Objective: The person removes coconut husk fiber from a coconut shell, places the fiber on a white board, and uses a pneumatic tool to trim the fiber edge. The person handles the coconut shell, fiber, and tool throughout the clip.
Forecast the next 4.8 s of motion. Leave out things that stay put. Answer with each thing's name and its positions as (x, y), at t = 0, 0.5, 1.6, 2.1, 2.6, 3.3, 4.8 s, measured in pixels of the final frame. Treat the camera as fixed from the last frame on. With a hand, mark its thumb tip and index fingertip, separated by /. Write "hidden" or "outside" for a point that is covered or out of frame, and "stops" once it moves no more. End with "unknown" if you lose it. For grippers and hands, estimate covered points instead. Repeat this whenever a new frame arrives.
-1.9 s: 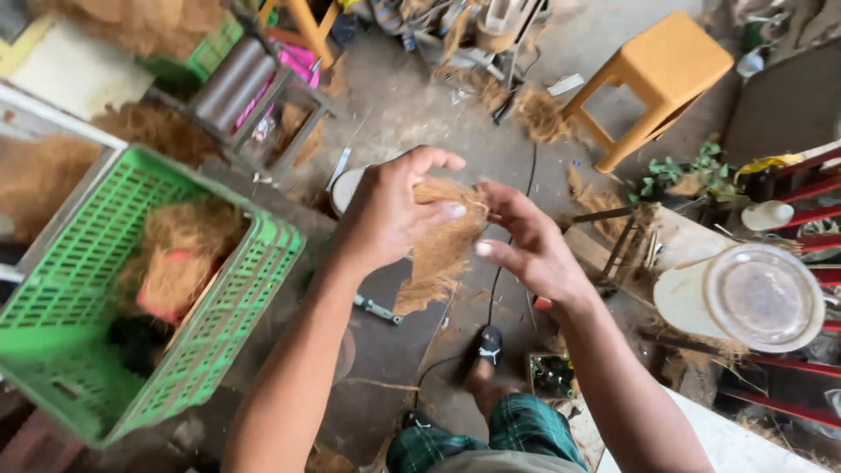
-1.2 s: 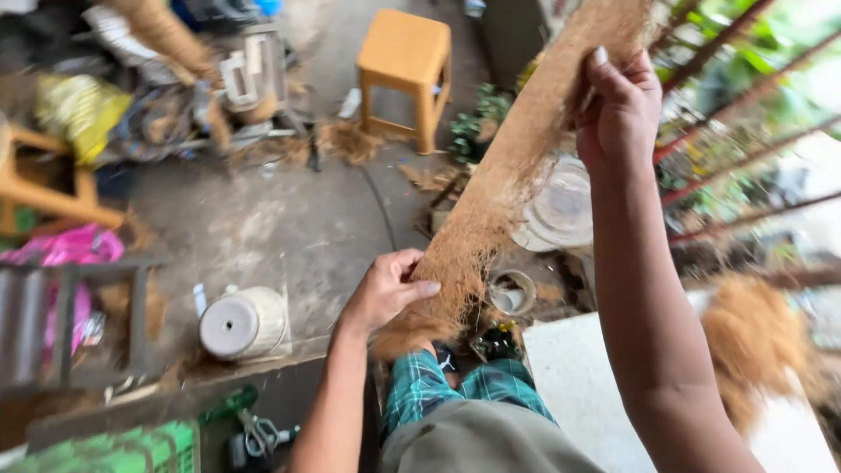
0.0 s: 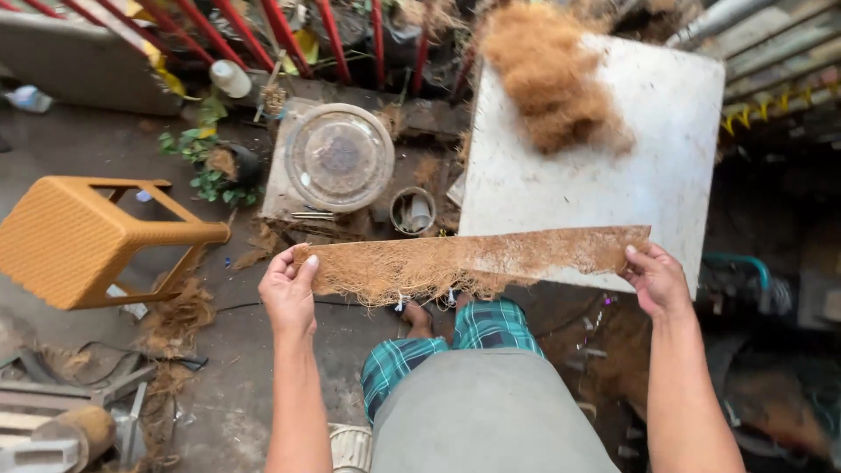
long coconut fiber strip: (470, 259) (544, 294) (603, 287) (618, 283) (612, 277) stops
left hand: (314, 258)/(303, 246) (420, 245)/(420, 236) (489, 265)/(486, 259) (497, 262)/(491, 251) (530, 216)/(517, 196) (538, 97)/(538, 55) (575, 131)/(557, 80)
right hand: (628, 251)/(632, 245) (679, 334)/(683, 333) (716, 305)/(718, 302) (720, 299)/(718, 294) (669, 191)/(669, 183) (535, 84)/(533, 44) (707, 156)/(705, 148)

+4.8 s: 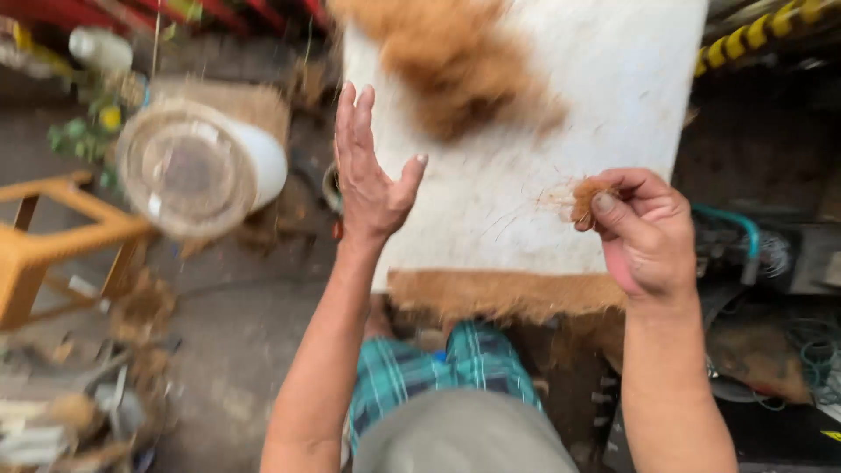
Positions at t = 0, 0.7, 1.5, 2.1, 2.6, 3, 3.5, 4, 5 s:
small coconut fiber tuft: (585, 201) (395, 295) (391, 289) (394, 288) (387, 286) (389, 287) (389, 283) (387, 277) hidden
left hand: (420, 158)/(366, 94) (381, 296)/(376, 287) (384, 297)/(370, 276) (387, 303)/(374, 273) (383, 290)/(382, 280) (368, 284)/(362, 271) (386, 301)/(384, 288) (379, 298)/(388, 277) (352, 266)/(347, 246)
right hand: (597, 200)/(598, 184) (404, 293)/(406, 284) (396, 295)/(402, 281) (398, 289)/(399, 282) (388, 292)/(391, 277) (397, 297)/(408, 281) (395, 295)/(400, 290) (397, 295)/(393, 281) (483, 136)/(479, 129)

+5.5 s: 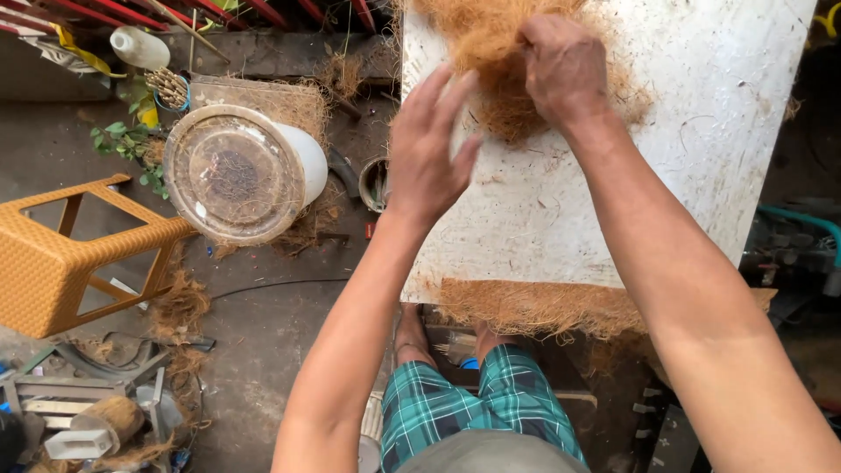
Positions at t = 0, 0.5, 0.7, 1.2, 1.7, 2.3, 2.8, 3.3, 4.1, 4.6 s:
small coconut fiber tuft: hidden (590, 68) (700, 76) (551, 273) (439, 305) (442, 299) (439, 293) (437, 281) (436, 289) hidden
left hand: (483, 128)/(471, 76) (519, 45)/(521, 55) (512, 38)/(512, 61) (504, 281)/(499, 230) (428, 311)/(419, 291) (433, 309)/(421, 287) (434, 319)/(433, 308) (443, 306)/(439, 285) (426, 312)/(421, 283) (424, 329)/(411, 302)
right hand: (526, 29)/(522, 52) (585, 57)/(585, 66) (713, 77)/(734, 67) (562, 283)/(571, 267) (453, 309)/(460, 298) (452, 311)/(463, 298) (455, 301)/(464, 292) (448, 294)/(450, 293) (463, 288)/(455, 281) (516, 353)/(531, 331)

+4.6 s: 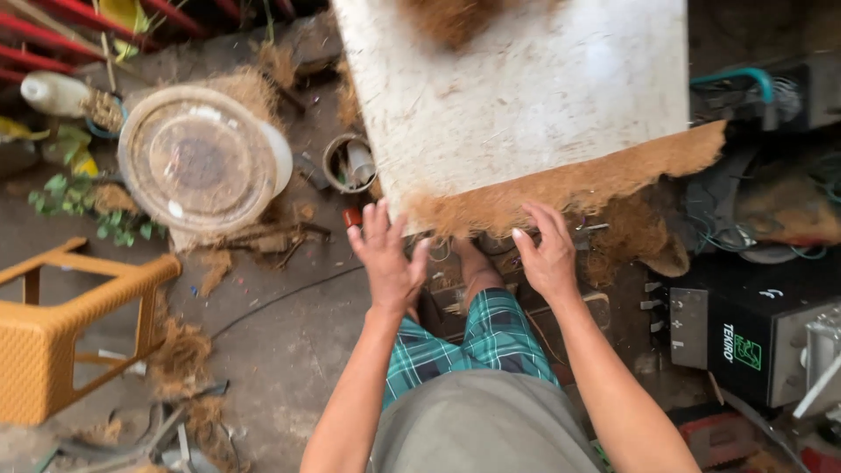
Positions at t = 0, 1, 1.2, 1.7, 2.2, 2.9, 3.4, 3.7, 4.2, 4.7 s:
yellow coiled air hose: outside outside outside outside outside outside outside outside outside (688, 45)
left hand: (428, 240)/(408, 214) outside (807, 105)/(785, 83) outside outside outside outside outside outside outside
right hand: (518, 233)/(525, 207) outside outside outside outside outside outside outside outside outside

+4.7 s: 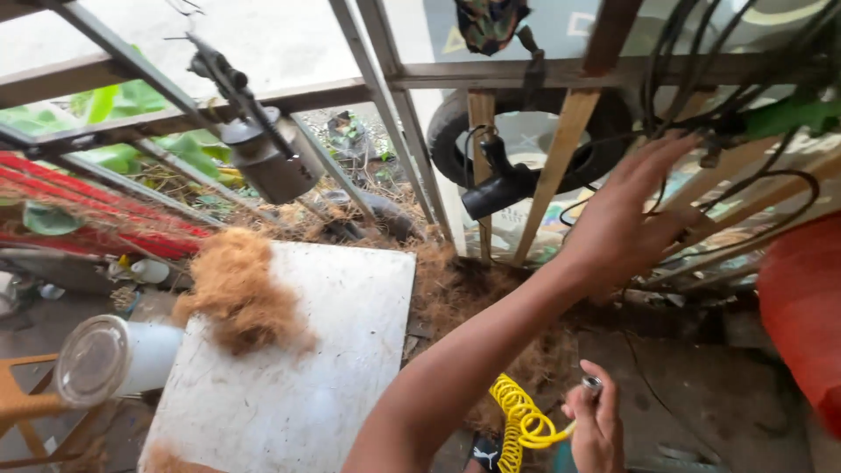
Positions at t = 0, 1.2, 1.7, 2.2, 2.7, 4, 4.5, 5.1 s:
yellow coiled air hose: (516, 414) (445, 435) outside outside outside outside outside outside
grey metal spray gun with canister: (260, 134) (206, 107) (173, 252) (167, 405) outside outside outside outside
left hand: (693, 213)/(692, 141) (170, 77)/(210, 112) (70, 247)/(121, 264) outside outside outside outside outside
right hand: (584, 388)/(586, 365) (499, 428)/(494, 408) (389, 441)/(386, 418) outside outside outside outside outside

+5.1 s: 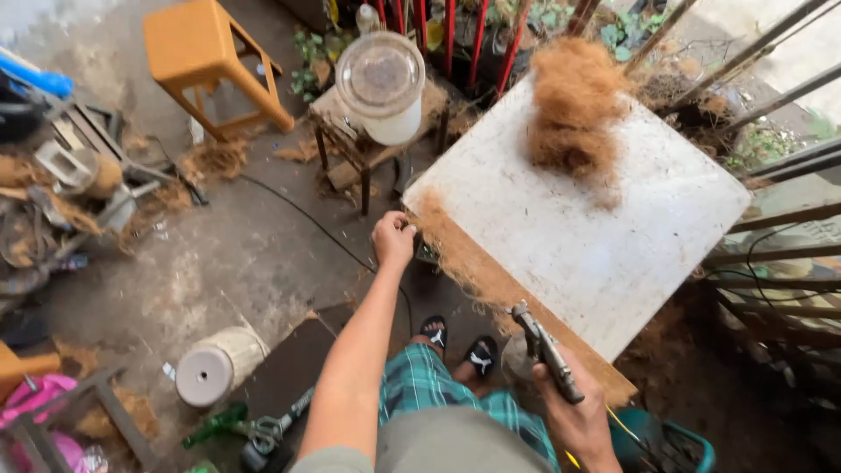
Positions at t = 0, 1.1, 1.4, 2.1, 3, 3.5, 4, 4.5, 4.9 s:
yellow coiled air hose: (618, 423) (467, 319) (464, 311) (459, 309) (460, 308) (461, 309) (465, 314) (473, 312) (473, 317)
grey metal spray gun with canister: (541, 352) (441, 256) (436, 257) (430, 257) (432, 259) (426, 261) (422, 261) (428, 259) (428, 263)
left hand: (411, 227)/(404, 219) (416, 221)/(418, 207) (415, 212)/(419, 211) (412, 209)/(418, 205) (408, 205)/(410, 202) (407, 202)/(410, 201) (407, 190)/(409, 202) stops
right hand: (538, 366)/(538, 348) (430, 256)/(438, 257) (422, 256)/(431, 261) (413, 256)/(424, 266) (415, 260)/(424, 270) (413, 260)/(419, 270) (406, 259)/(416, 269) (412, 256)/(424, 266) (414, 260)/(423, 272)

